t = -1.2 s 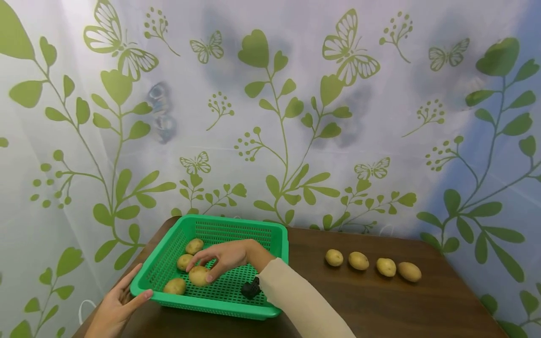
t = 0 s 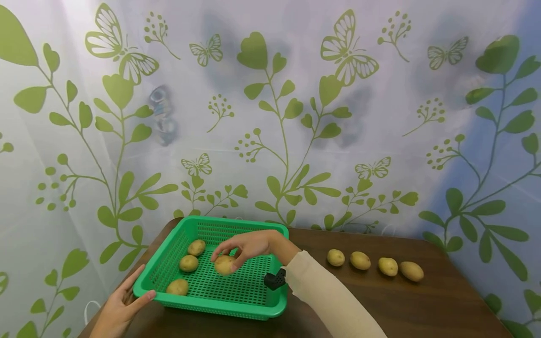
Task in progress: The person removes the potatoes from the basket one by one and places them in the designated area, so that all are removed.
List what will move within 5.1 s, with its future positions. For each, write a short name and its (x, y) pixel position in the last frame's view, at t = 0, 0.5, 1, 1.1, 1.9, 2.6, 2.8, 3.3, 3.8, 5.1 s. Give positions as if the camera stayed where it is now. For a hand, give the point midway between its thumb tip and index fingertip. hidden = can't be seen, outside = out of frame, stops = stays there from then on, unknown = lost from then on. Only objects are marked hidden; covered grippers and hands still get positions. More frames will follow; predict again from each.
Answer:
yellow potato: (226, 266) (243, 260) (258, 256) (259, 256) (286, 252) (315, 253) (321, 258) (332, 274) (340, 284) (342, 284)
right hand: (224, 268) (241, 264) (256, 260) (258, 260) (284, 254) (314, 254) (320, 258) (333, 275) (339, 283) (338, 266)

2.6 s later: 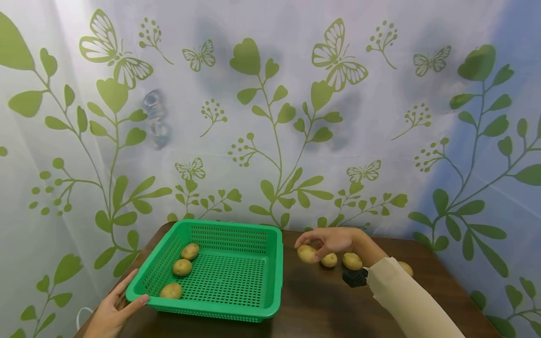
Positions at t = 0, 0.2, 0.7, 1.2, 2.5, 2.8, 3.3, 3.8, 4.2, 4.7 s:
yellow potato: (308, 253) (314, 258) (324, 274) (332, 284) stops
right hand: (307, 254) (313, 259) (325, 275) (331, 283) (331, 267) (321, 261) (309, 256) (298, 252) (284, 252) (270, 252)

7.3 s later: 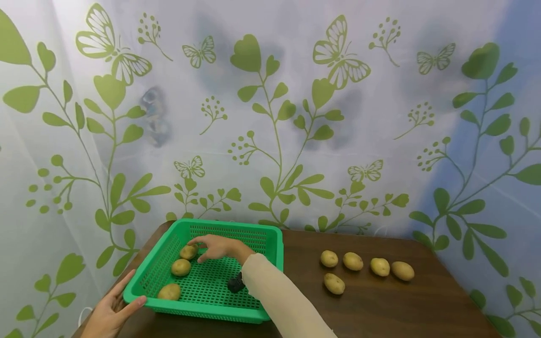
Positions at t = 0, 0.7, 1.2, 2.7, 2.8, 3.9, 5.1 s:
yellow potato: (188, 252) (192, 253) (192, 253) (201, 258) (202, 257) (222, 243) (227, 239)
right hand: (194, 254) (200, 255) (200, 254) (200, 262) (201, 261) (223, 248) (226, 239)

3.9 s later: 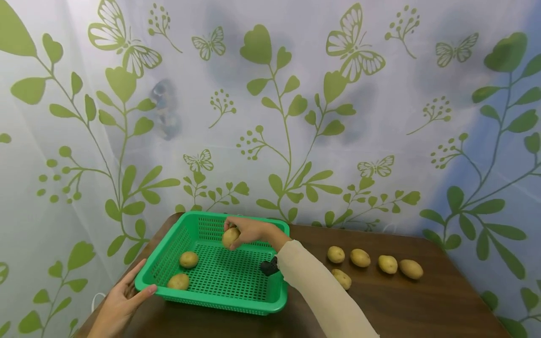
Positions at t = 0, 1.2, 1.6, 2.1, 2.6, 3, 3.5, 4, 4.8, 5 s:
yellow potato: (231, 238) (236, 234) (246, 238) (259, 241) (281, 246) (300, 252) (325, 257) (341, 258) (365, 276) (367, 282)
right hand: (231, 242) (235, 233) (245, 235) (259, 237) (280, 243) (298, 251) (323, 256) (341, 256) (364, 273) (367, 280)

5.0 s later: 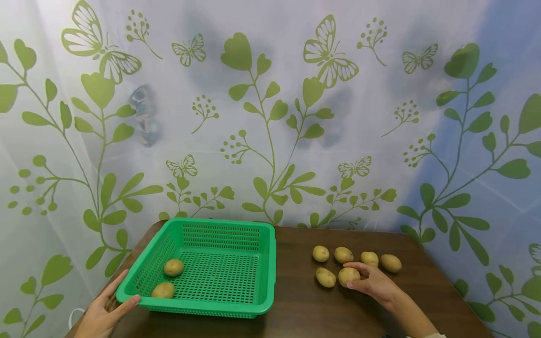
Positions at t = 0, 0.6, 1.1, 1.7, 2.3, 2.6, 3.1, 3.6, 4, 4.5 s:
right hand: (350, 276) (350, 280) (353, 279) (347, 268) (322, 259) (309, 256) (282, 253) (264, 243) (246, 247) (221, 251)

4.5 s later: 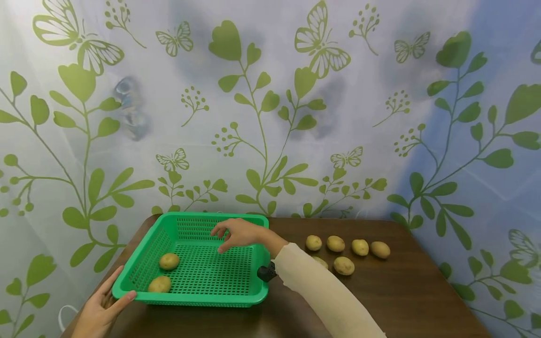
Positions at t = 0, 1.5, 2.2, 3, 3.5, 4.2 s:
round yellow potato: (169, 261) (173, 267) (184, 256) (187, 247) (194, 240) (212, 241)
right hand: (216, 245) (170, 267) (181, 259) (186, 249) (192, 242) (210, 244)

